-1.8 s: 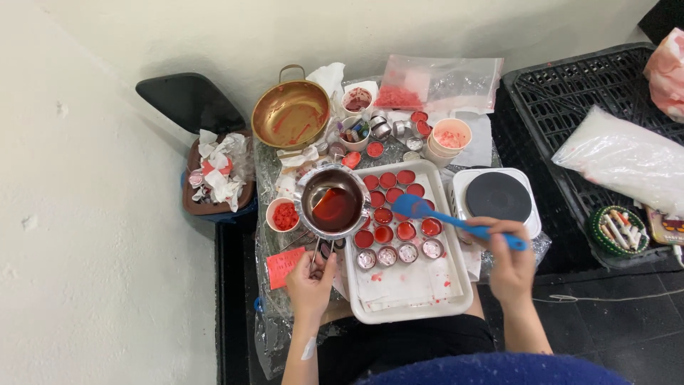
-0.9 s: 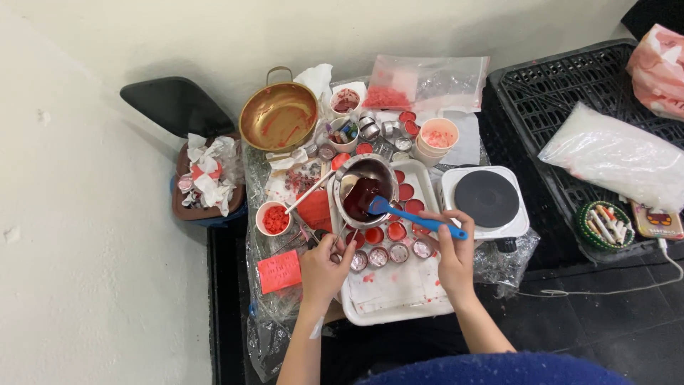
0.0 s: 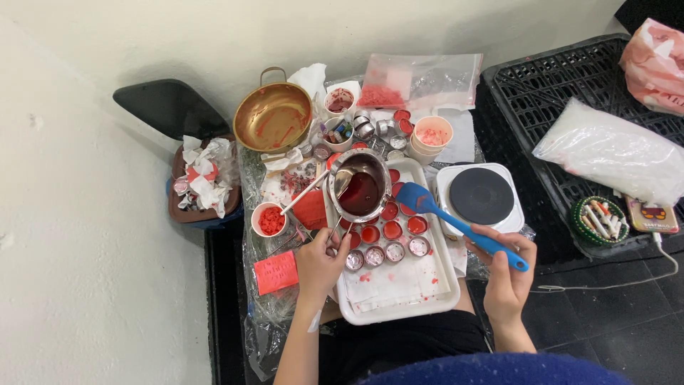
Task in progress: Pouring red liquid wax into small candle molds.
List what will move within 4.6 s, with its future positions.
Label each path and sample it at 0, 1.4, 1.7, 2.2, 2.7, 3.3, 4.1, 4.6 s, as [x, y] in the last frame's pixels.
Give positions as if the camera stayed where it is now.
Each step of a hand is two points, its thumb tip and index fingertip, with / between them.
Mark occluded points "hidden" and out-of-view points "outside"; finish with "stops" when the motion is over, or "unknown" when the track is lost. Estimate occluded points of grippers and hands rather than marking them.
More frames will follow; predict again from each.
small steel melting pot: [359, 187] [330, 197] [329, 196] [330, 196] [330, 193] [331, 193] [351, 190] [357, 188]
blue silicone spatula: [462, 227] [429, 231] [425, 232] [421, 226] [420, 229] [411, 238] [437, 219] [418, 212]
left hand: [349, 236]/[336, 246] [326, 252]/[317, 263] [327, 252]/[318, 261] [327, 252]/[317, 262] [326, 250]/[316, 261] [328, 250]/[317, 261] [344, 241]/[332, 251] [349, 238]/[337, 246]
right hand: [500, 251]/[502, 236] [445, 250]/[442, 242] [446, 247]/[446, 245] [429, 248]/[430, 240] [430, 250]/[435, 240] [416, 266]/[417, 255] [462, 234]/[462, 229] [443, 220]/[439, 214]

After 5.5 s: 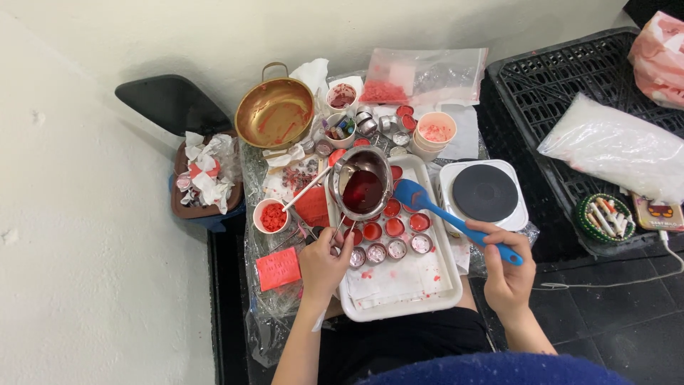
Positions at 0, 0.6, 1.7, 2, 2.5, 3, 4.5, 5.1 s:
small steel melting pot: [360, 184] [348, 185] [305, 228] [309, 232] [320, 236] [314, 233] [315, 231] [342, 225]
blue silicone spatula: [457, 222] [446, 229] [445, 220] [447, 224] [378, 244] [396, 243] [419, 249] [398, 243]
left hand: [352, 234]/[339, 244] [344, 236]/[332, 249] [303, 284]/[294, 295] [304, 288]/[295, 298] [312, 291]/[301, 301] [310, 290]/[299, 300] [310, 287]/[298, 298] [332, 280]/[319, 288]
right hand: [490, 244]/[487, 237] [467, 247]/[467, 242] [465, 234]/[463, 227] [495, 238]/[490, 233] [403, 253]/[399, 247] [445, 245]/[437, 241] [463, 259]/[459, 253] [433, 247]/[428, 244]

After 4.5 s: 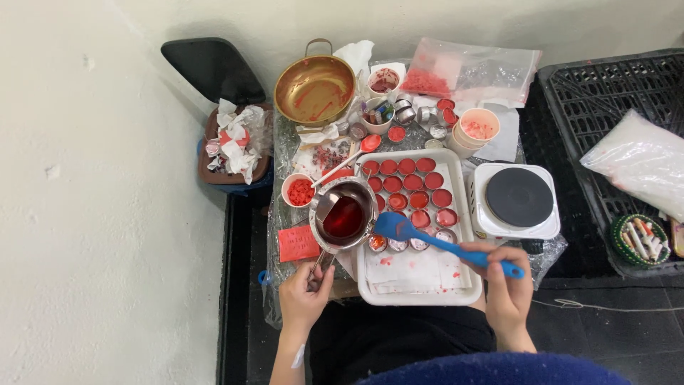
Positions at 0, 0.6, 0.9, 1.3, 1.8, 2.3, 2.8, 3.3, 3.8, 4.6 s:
small steel melting pot: [343, 215] [372, 213] [377, 215] [376, 214] [375, 215] [377, 216] [380, 215] [392, 215] [394, 216] [407, 216]
blue silicone spatula: [449, 247] [426, 238] [458, 247] [471, 273] [469, 273] [438, 245] [487, 251] [510, 283] [508, 282] [460, 250]
left hand: [332, 268]/[319, 277] [356, 265]/[341, 270] [359, 266]/[346, 272] [358, 266]/[344, 273] [358, 267]/[343, 274] [358, 268]/[344, 274] [361, 268]/[348, 277] [370, 268]/[357, 271] [372, 268]/[358, 272] [381, 267]/[366, 271]
right hand: [494, 263]/[491, 256] [462, 248]/[457, 243] [511, 266]/[505, 260] [511, 302]/[510, 296] [511, 304]/[510, 299] [474, 257]/[466, 253] [549, 273]/[538, 267] [563, 315]/[555, 307] [556, 316]/[548, 311] [509, 271]/[502, 266]

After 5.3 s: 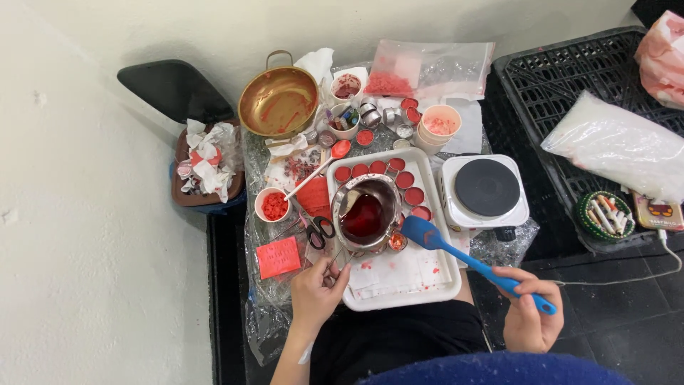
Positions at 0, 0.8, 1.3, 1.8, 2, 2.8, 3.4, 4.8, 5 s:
small steel melting pot: [366, 213] [364, 215] [369, 216] [346, 220] [346, 220] [347, 220] [384, 209] [397, 211] [399, 211]
blue silicone spatula: [477, 266] [460, 255] [427, 241] [446, 247] [453, 256] [437, 246] [442, 234] [484, 247] [464, 242]
left hand: [349, 267]/[335, 272] [347, 269]/[333, 276] [351, 270]/[336, 276] [332, 273]/[317, 282] [331, 274]/[317, 284] [333, 273]/[318, 283] [365, 262]/[352, 266] [376, 261]/[363, 265] [378, 261]/[364, 264]
right hand: [525, 292]/[520, 288] [511, 276]/[507, 266] [465, 247]/[458, 245] [497, 265]/[491, 257] [499, 276]/[494, 268] [486, 263]/[483, 255] [482, 245]/[475, 241] [530, 268]/[527, 262] [494, 259]/[492, 252]

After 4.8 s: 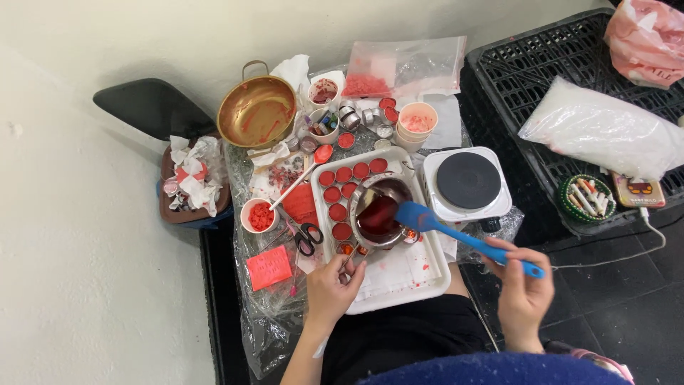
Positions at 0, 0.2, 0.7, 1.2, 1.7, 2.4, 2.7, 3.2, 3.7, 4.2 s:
small steel melting pot: [381, 212] [383, 211] [381, 209] [382, 209] [382, 209] [384, 212] [379, 210] [369, 207] [352, 211] [346, 215]
blue silicone spatula: [468, 241] [448, 237] [469, 240] [489, 260] [491, 260] [444, 232] [477, 238] [490, 248] [467, 249] [451, 252]
left hand: [363, 262]/[351, 267] [365, 263]/[352, 267] [364, 261]/[351, 268] [365, 261]/[350, 267] [364, 260]/[351, 267] [367, 264]/[352, 270] [364, 261]/[351, 268] [358, 261]/[344, 270] [341, 266]/[327, 276] [335, 269]/[322, 280]
right hand: [513, 259]/[510, 252] [478, 252]/[476, 245] [526, 253]/[517, 247] [532, 285]/[527, 279] [537, 286]/[533, 278] [497, 244]/[488, 239] [534, 254]/[525, 246] [542, 272]/[536, 261] [516, 273]/[514, 263] [495, 277]/[495, 267]

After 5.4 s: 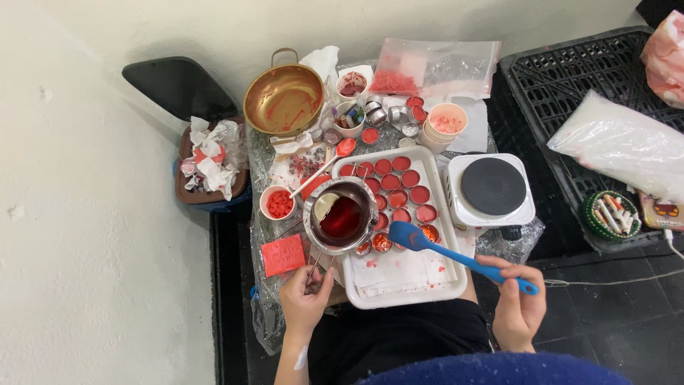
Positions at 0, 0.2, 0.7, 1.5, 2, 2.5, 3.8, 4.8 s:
small steel melting pot: [340, 216] [340, 216] [339, 215] [329, 217] [328, 218] [329, 219] [328, 220] [316, 220]
blue silicone spatula: [463, 259] [461, 265] [440, 247] [413, 238] [427, 255] [422, 251] [436, 248] [427, 251]
left hand: [331, 270]/[319, 278] [331, 270]/[319, 277] [330, 270]/[318, 278] [322, 270]/[310, 280] [320, 272]/[309, 280] [322, 274]/[310, 282] [320, 274]/[308, 285] [312, 275]/[304, 284]
right hand: [511, 279]/[506, 271] [505, 289]/[502, 281] [488, 262]/[486, 254] [462, 246]/[455, 241] [465, 274]/[463, 266] [459, 271]/[457, 265] [486, 263]/[475, 257] [468, 266]/[460, 260]

